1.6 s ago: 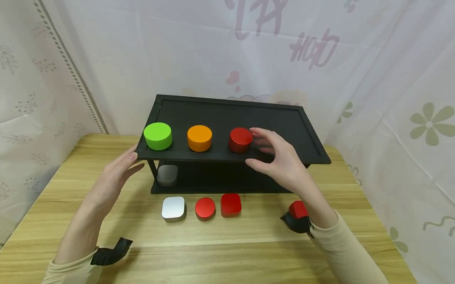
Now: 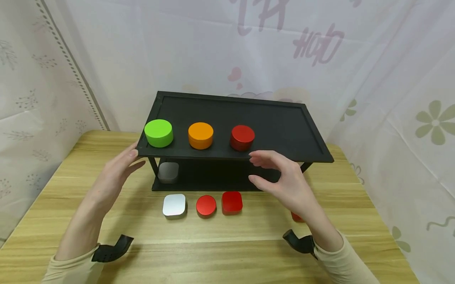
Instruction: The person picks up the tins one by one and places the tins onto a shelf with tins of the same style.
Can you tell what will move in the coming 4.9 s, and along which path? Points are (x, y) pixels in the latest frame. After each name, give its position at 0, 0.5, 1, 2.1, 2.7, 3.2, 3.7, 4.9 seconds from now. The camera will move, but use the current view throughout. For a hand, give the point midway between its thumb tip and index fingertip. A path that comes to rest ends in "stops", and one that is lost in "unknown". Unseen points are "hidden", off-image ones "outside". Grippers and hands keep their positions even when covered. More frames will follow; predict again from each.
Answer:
right hand: (245, 168) (233, 176) (221, 183) (202, 198) (198, 200) (197, 202) (196, 205) (198, 205)

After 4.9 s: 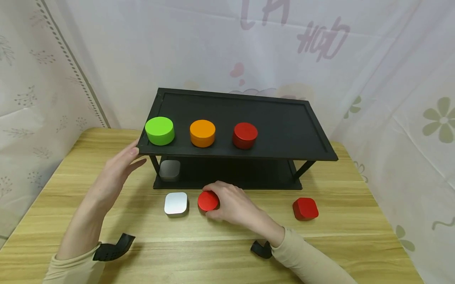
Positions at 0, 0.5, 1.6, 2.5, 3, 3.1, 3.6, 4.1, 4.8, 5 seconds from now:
round red tin: (208, 202) (210, 198) (221, 191) (237, 187) (251, 182) (253, 181) (261, 178) (277, 172) (291, 157) (292, 152)
right hand: (199, 204) (201, 200) (209, 193) (226, 187) (240, 182) (241, 182) (250, 178) (266, 172) (282, 156) (284, 151)

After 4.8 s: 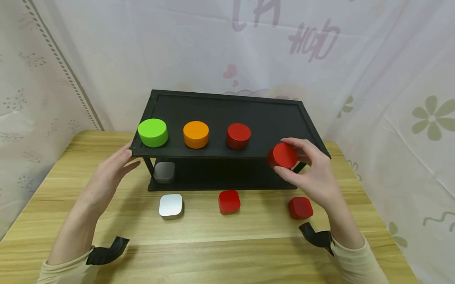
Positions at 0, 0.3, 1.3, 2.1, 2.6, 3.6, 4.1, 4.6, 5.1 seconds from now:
round red tin: (283, 156) (285, 151) (285, 140) (283, 137) stops
right hand: (275, 156) (277, 151) (278, 138) (276, 134) (275, 134) (279, 133) (285, 136) (286, 144) (258, 163)

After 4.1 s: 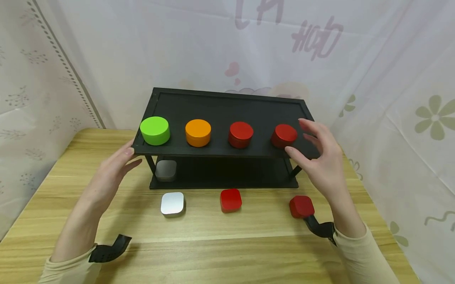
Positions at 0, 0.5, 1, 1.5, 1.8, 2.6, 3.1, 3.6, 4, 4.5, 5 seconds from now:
right hand: (288, 135) (288, 143) (261, 161) (245, 169) (235, 174) (214, 184) (211, 187) (214, 189) (220, 192) (223, 197) (225, 201)

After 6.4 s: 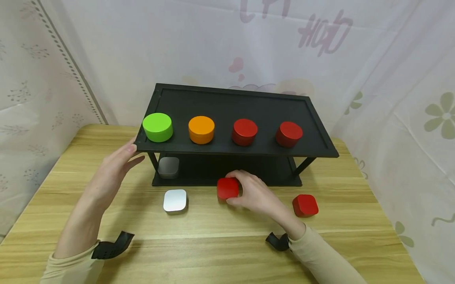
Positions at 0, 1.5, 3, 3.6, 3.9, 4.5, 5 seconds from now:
square red tin: (227, 189) (214, 177) (204, 169) (202, 168) stops
right hand: (221, 190) (207, 177) (197, 169) (195, 167) (193, 167) stops

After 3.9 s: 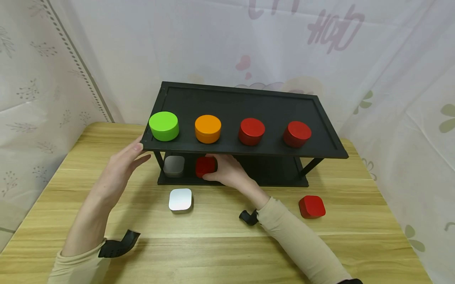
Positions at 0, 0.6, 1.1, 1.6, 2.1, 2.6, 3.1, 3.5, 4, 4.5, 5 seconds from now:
right hand: (199, 166) (197, 166) (197, 164) (206, 164) (209, 164) (209, 166) (208, 167) (206, 168) (203, 171) (196, 178) (190, 184)

